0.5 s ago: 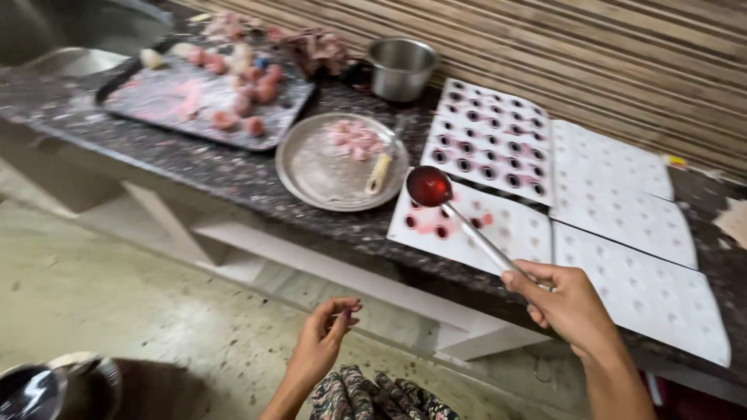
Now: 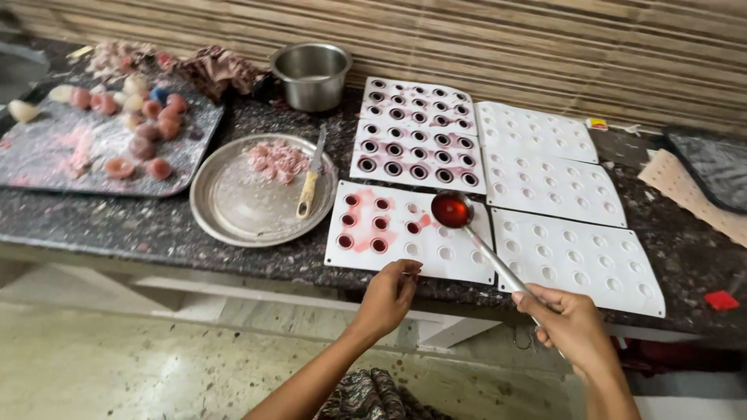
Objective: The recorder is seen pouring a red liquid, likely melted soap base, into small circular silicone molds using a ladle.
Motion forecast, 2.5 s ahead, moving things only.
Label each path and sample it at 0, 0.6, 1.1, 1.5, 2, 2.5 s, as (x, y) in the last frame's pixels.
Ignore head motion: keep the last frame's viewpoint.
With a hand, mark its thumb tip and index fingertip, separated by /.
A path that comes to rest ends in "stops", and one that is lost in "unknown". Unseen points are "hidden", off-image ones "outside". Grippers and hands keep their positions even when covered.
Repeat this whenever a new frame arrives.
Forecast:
right hand: (520, 299)/(522, 290) (516, 307)/(522, 302) (516, 311)/(525, 304) (515, 310)/(527, 302) (514, 305)/(523, 298) (508, 283)/(521, 276)

